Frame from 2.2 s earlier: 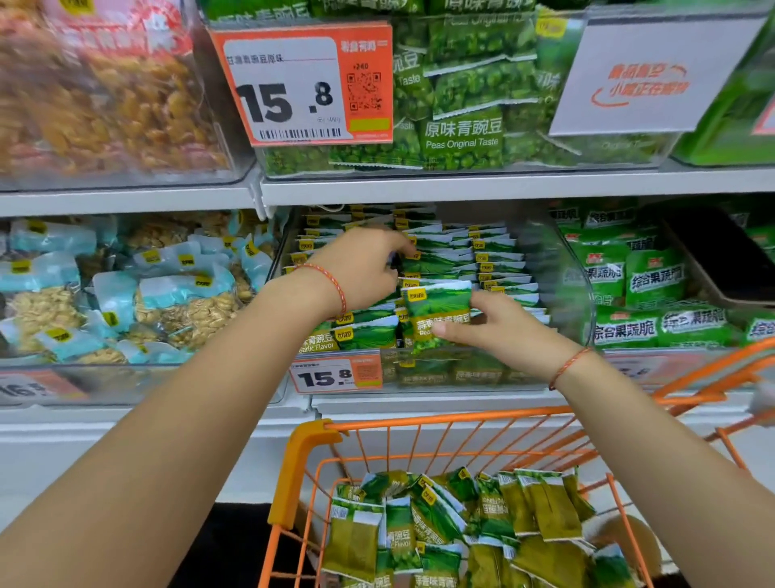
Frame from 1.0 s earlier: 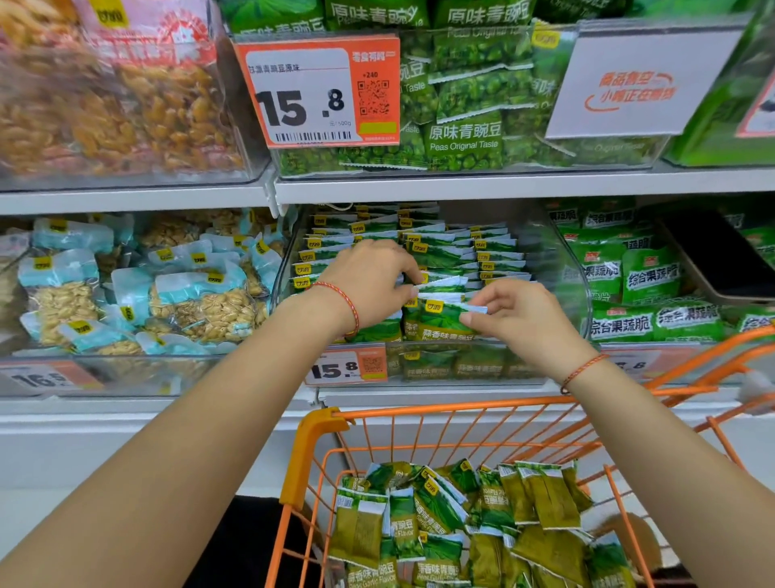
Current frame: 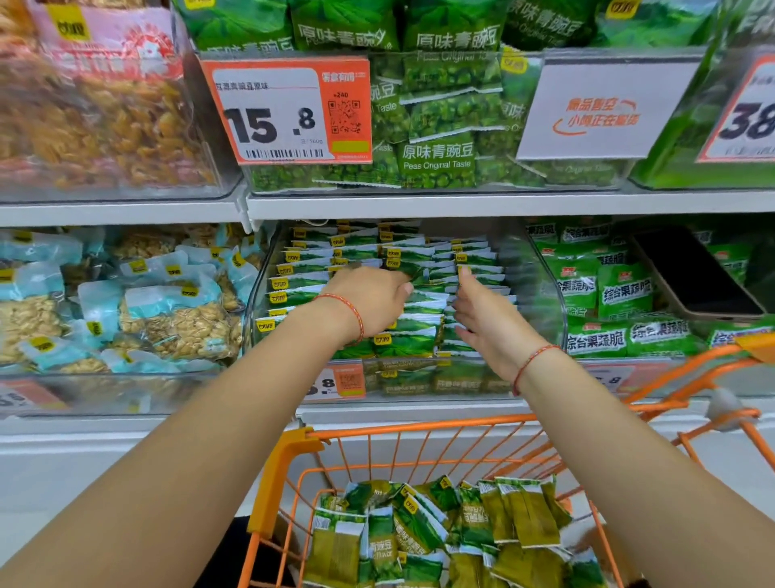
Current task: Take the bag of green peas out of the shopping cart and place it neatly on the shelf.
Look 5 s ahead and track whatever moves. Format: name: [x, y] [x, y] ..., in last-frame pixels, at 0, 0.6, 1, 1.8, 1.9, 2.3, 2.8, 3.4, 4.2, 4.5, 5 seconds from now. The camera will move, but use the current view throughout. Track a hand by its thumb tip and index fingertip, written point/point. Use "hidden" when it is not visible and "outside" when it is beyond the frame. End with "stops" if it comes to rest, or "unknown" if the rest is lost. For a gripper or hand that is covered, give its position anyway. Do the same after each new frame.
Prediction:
bunch of green pea packets: hidden hidden hidden hidden hidden [486, 511] [499, 519] [476, 511] [498, 460] [485, 462] [463, 479]
left hand: [409, 275]/[404, 280] [378, 271]/[385, 264] [342, 290]/[341, 268] [479, 549]/[474, 533] outside/[482, 550] [465, 561]/[442, 535] [464, 514]/[452, 462] [474, 507]/[459, 441] [454, 468]/[455, 431] [474, 476]/[467, 436] [466, 482]/[448, 431]
right hand: [454, 268]/[450, 284] [448, 245]/[424, 270] [441, 224]/[412, 239] [517, 511]/[543, 536] [544, 573]/[571, 570] [504, 580]/[473, 487] [524, 533]/[496, 490] [490, 529]/[500, 423] [569, 434]/[564, 407] [508, 456]/[507, 416] [485, 485]/[489, 456]

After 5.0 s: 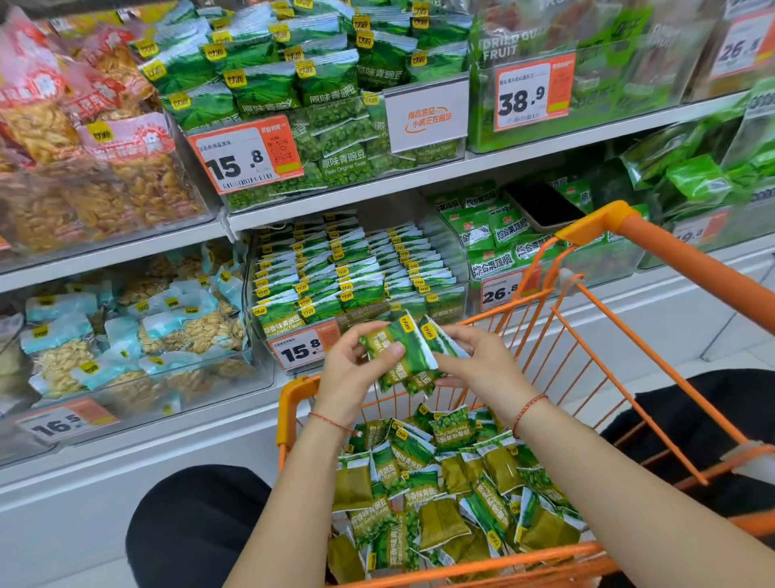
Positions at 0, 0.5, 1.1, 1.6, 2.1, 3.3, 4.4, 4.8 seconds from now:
bunch of green pea packets: [409, 349] [399, 336] [402, 313] [410, 233] [376, 217] stops
left hand: [408, 344]/[392, 323] [398, 323]/[382, 308] [398, 294]/[389, 294] [348, 246]/[335, 254] [334, 256]/[323, 255] [325, 250]/[325, 250] [427, 410]/[419, 414] [466, 432]/[464, 378]
right hand: [425, 351]/[423, 333] [425, 355]/[415, 316] [402, 316]/[415, 308] [401, 229]/[420, 224] [382, 217]/[392, 209] [383, 220]/[394, 212] [537, 468]/[530, 453] [491, 425]/[472, 403]

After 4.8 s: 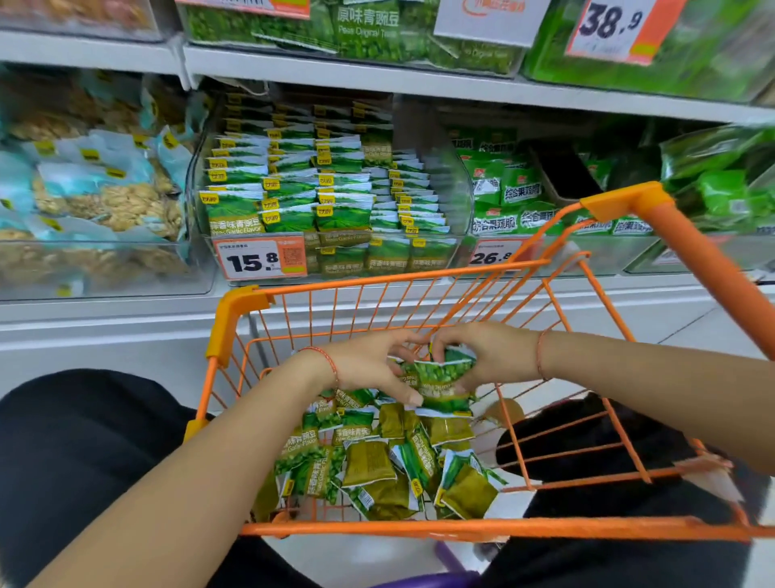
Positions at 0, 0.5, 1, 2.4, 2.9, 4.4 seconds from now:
bunch of green pea packets: [436, 376] [431, 362] [408, 320] [449, 278] [481, 297] [432, 204]
left hand: [422, 396]/[432, 338] [423, 365]/[398, 352] [389, 324]/[391, 288] [491, 499]/[479, 461] [419, 387]/[412, 360] [396, 157]/[364, 125]
right hand: [448, 394]/[435, 367] [438, 380]/[435, 328] [440, 327]/[448, 294] [444, 273]/[441, 277] [461, 282]/[465, 284] [419, 213]/[434, 180]

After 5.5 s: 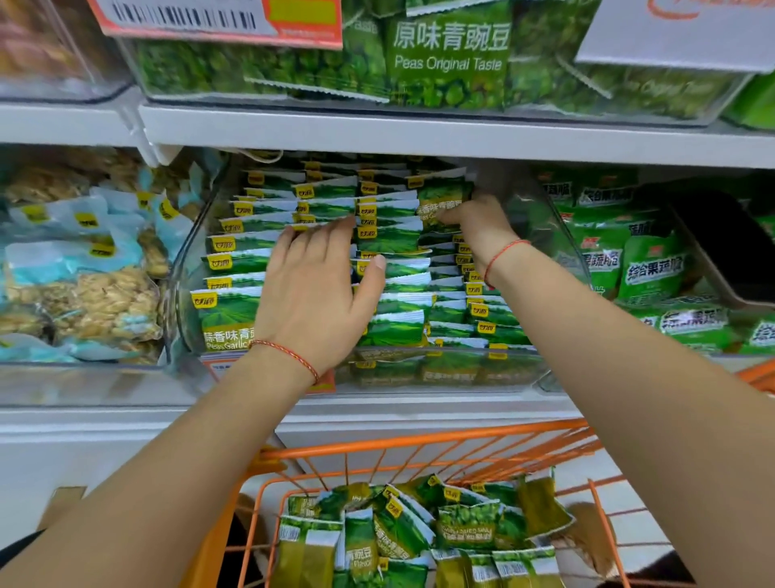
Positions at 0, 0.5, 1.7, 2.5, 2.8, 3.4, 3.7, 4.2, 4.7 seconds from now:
bunch of green pea packets: [441, 198] [441, 202] [440, 189] [444, 203] [448, 226] stops
bunch of green pea packets: hidden hidden hidden hidden hidden hidden [444, 516] [463, 559] [552, 564]
left hand: [375, 255]/[350, 223] [375, 255]/[350, 226] [372, 255]/[351, 226] [358, 237]/[355, 214] [352, 287]/[384, 278] [395, 578]/[378, 539] [386, 541]/[397, 493] [417, 536]/[413, 520] [457, 516]/[463, 524]
right hand: [438, 207]/[462, 195] [443, 224]/[470, 182] [439, 242]/[433, 184] [431, 229]/[435, 197] [446, 306]/[470, 327] [498, 548]/[497, 474] [471, 549]/[481, 481] [515, 538]/[514, 538] [654, 542]/[642, 548]

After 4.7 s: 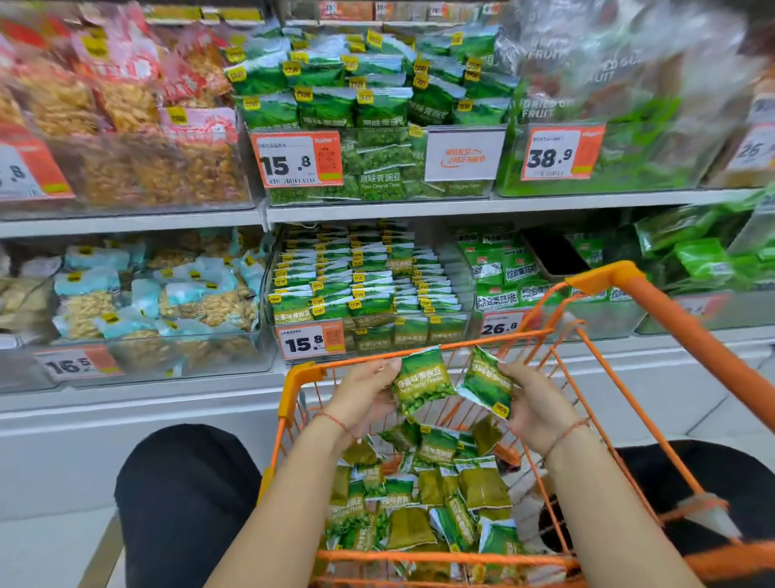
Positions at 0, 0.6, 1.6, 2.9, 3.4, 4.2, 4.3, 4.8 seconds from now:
bunch of green pea packets: [451, 381] [430, 385] [432, 381] [429, 377] [428, 386] [425, 312] [428, 283] [414, 255]
left hand: [405, 360]/[411, 373] [382, 352]/[390, 363] [393, 355]/[392, 355] [400, 368]/[384, 347] [427, 375]/[410, 365] [408, 291]/[411, 307] [386, 271]/[369, 264] [363, 291]/[341, 273]
right hand: [494, 365]/[487, 367] [478, 361]/[469, 364] [460, 376]/[484, 362] [455, 372]/[494, 355] [445, 372]/[453, 350] [421, 309]/[444, 291] [422, 283]/[453, 264] [405, 258]/[431, 244]

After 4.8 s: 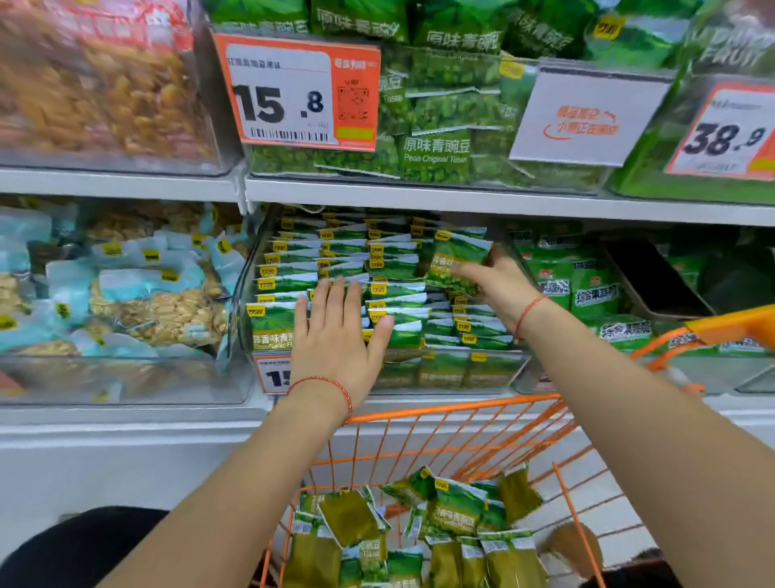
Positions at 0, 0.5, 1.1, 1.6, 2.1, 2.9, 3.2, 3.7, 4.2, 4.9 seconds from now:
bunch of green pea packets: [458, 261] [450, 277] [442, 276] [449, 282] [448, 282] [451, 293] stops
bunch of green pea packets: hidden hidden hidden hidden hidden hidden hidden [462, 503] [485, 432] [481, 467]
left hand: [387, 318]/[353, 278] [387, 314]/[354, 277] [387, 314]/[355, 279] [387, 314]/[354, 277] [386, 317]/[355, 282] [398, 527]/[386, 502] [358, 575]/[386, 500] [429, 502]/[427, 471] [465, 463]/[422, 411] [456, 451]/[464, 440]
right hand: [445, 264]/[478, 244] [447, 285]/[459, 262] [432, 289]/[437, 240] [433, 277]/[463, 253] [432, 284]/[484, 245] [480, 557]/[470, 524] [493, 568]/[504, 512] [505, 522]/[495, 508] [529, 445]/[542, 395] [514, 441]/[480, 439]

